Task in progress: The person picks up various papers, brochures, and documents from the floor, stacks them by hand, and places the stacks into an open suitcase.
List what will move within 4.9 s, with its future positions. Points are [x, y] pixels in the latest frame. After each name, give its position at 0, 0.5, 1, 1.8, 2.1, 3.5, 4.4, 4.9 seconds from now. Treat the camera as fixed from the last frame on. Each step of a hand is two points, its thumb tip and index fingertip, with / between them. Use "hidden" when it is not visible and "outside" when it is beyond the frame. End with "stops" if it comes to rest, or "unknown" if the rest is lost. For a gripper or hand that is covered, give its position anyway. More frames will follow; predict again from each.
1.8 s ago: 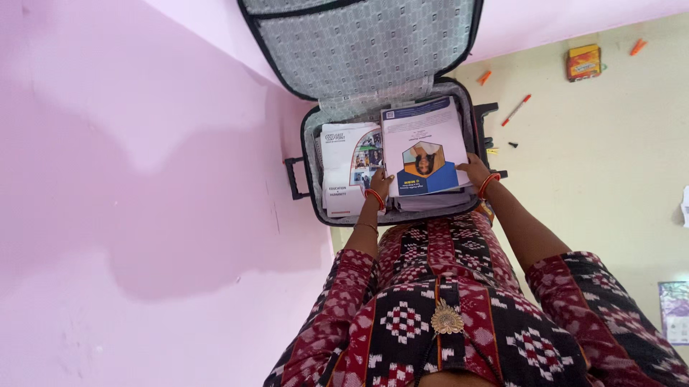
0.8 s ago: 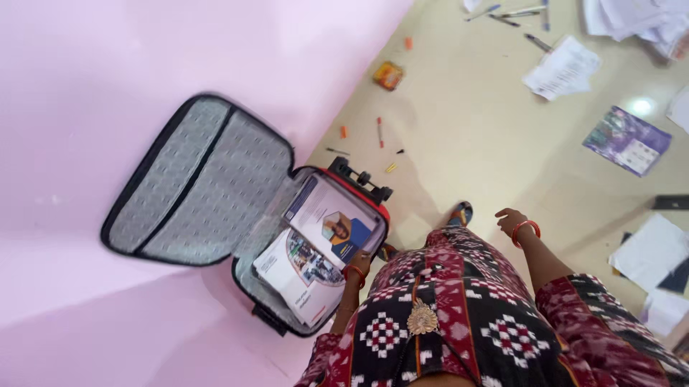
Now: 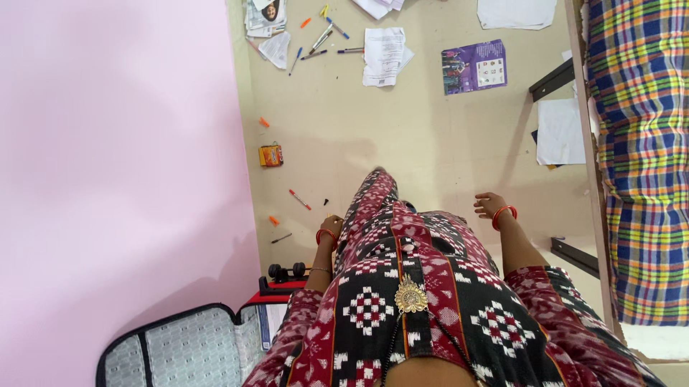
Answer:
purple brochure: [474, 67] [474, 67] [474, 67] [472, 77] [467, 78] outside [518, 13] [512, 27]
left hand: [343, 215]/[345, 217] [341, 122]/[344, 125] [416, 17]/[418, 24] [450, 56]/[444, 40] [452, 69]/[446, 61] outside outside [490, 10]/[490, 6]
right hand: [474, 200]/[471, 194] [468, 126]/[466, 125] [447, 66]/[444, 63] [468, 87]/[472, 102] [462, 82]/[460, 94] outside [509, 22]/[511, 27] [506, 27]/[504, 36]

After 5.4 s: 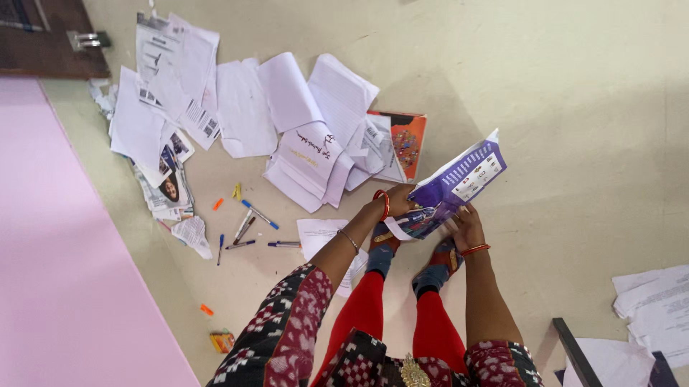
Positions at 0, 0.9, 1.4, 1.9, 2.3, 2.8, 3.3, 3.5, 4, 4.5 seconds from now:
purple brochure: [447, 191] [326, 165] [350, 164] [336, 197] [303, 243] hidden hidden hidden outside outside
bundle of lined notebook papers: [312, 134] [312, 134] [312, 134] [319, 135] [212, 216] outside hidden hidden outside outside
left hand: [418, 206]/[421, 195] [338, 198]/[344, 189] [362, 188]/[371, 187] [324, 218]/[324, 214] [269, 293]/[267, 273] unknown
right hand: [461, 207]/[461, 197] [302, 150]/[299, 149] [325, 148]/[312, 133] [348, 179]/[344, 158] [294, 221]/[289, 191] outside unknown

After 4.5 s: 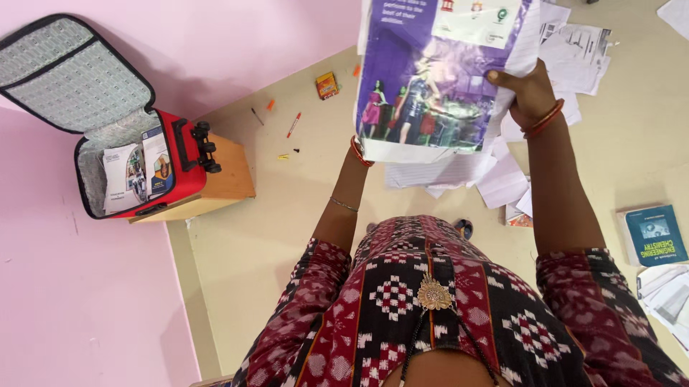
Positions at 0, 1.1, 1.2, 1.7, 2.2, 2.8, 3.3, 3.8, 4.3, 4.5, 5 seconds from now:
purple brochure: [436, 67] [282, 123] [271, 128] [223, 167] [191, 188] [155, 203] [170, 204] [150, 202] [120, 168] [122, 165] [127, 161]
bundle of lined notebook papers: [441, 172] [318, 210] [310, 213] [190, 228] [145, 232] [154, 234] [119, 194] [152, 221] [76, 144] [116, 192] [109, 191]
left hand: [391, 114]/[395, 100] [265, 177]/[267, 157] [259, 181]/[262, 163] [199, 204]/[210, 187] [151, 216]/[168, 200] [138, 228]/[138, 225] [155, 224]/[160, 224] [145, 224]/[149, 227] [117, 199]/[116, 199] [111, 191]/[117, 191] [108, 177]/[109, 171]
right hand: [490, 77]/[496, 47] [323, 115]/[323, 67] [307, 120]/[302, 69] [255, 146]/[243, 126] [210, 171]/[200, 144] [156, 189]/[153, 174] [180, 196]/[183, 187] [157, 191]/[164, 188] [140, 174]/[137, 163] [138, 172]/[142, 164] [137, 176]/[151, 172]

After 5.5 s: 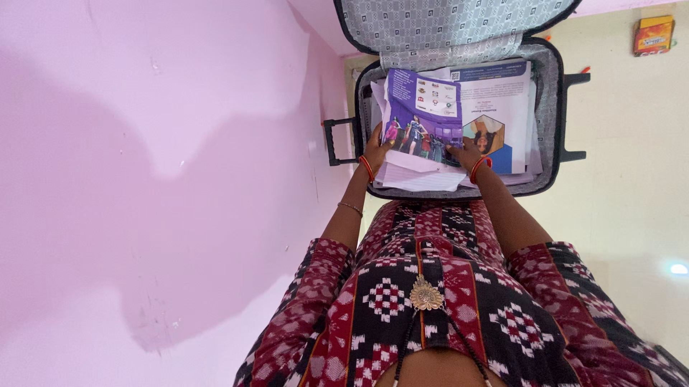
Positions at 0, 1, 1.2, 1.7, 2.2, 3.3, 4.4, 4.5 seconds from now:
purple brochure: [422, 118] [431, 109] [425, 128] [428, 104] [424, 144] [405, 136] [412, 139] [406, 141]
bundle of lined notebook papers: [418, 175] [423, 183] [423, 196] [426, 177] [434, 86] [403, 81] [408, 86] [408, 86]
left hand: [394, 140]/[385, 118] [385, 157]/[376, 133] [389, 159]/[386, 156] [391, 147]/[388, 149] [399, 177]/[396, 171] [398, 164]/[385, 142] [403, 187]/[401, 183] [402, 186]/[399, 184]
right hand: [444, 146]/[448, 140] [454, 158]/[456, 138] [449, 173]/[451, 153] [460, 153]/[465, 132] [451, 178]/[451, 163] [427, 141]/[451, 123] [478, 198]/[477, 188] [498, 209]/[496, 199]

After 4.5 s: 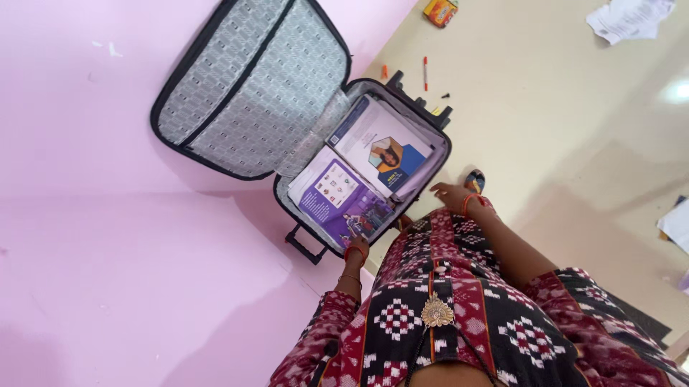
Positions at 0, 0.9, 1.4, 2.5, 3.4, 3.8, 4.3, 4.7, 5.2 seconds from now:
left hand: [368, 236]/[367, 237] [459, 182]/[434, 172] [547, 117]/[538, 122] outside outside outside outside outside outside
right hand: [438, 193]/[433, 187] [656, 273]/[647, 268] outside outside outside outside outside outside outside

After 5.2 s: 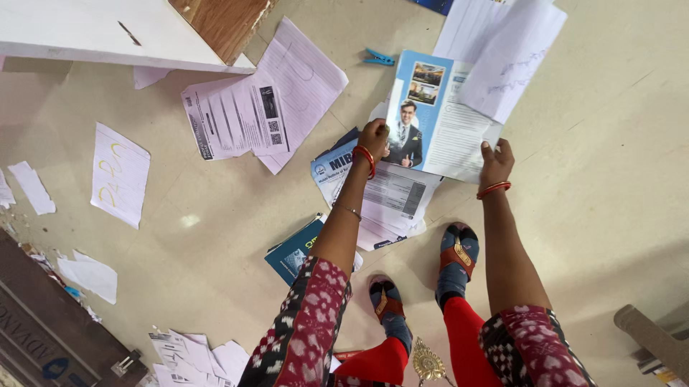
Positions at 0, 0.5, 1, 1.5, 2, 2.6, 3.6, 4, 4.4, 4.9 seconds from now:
light blue brochure with man in suit: [441, 116] [542, 127] [591, 135] [547, 145] [531, 166] [411, 170] [378, 196] [394, 218] outside hidden
folded lined sheet with handwriting: [508, 56] [575, 88] [497, 134] [474, 179] [464, 214] [382, 227] [393, 251] [414, 296] outside hidden
stack of printed white documents: [382, 196] [382, 196] [382, 196] [382, 196] [382, 196] [382, 196] [360, 144] [377, 152] [390, 196] hidden
left hand: [388, 127]/[387, 122] [463, 144]/[476, 116] [465, 200]/[476, 175] [454, 243]/[462, 220] [408, 185]/[410, 180] [352, 187]/[341, 186] [350, 202]/[333, 211] [362, 228]/[363, 218] outside/[309, 372] unknown
right hand: [483, 143]/[486, 142] [544, 171]/[536, 160] [578, 188]/[581, 185] [509, 181]/[523, 211] [518, 222]/[530, 204] [430, 214]/[442, 211] [413, 204]/[428, 194] [442, 224]/[438, 219] outside unknown

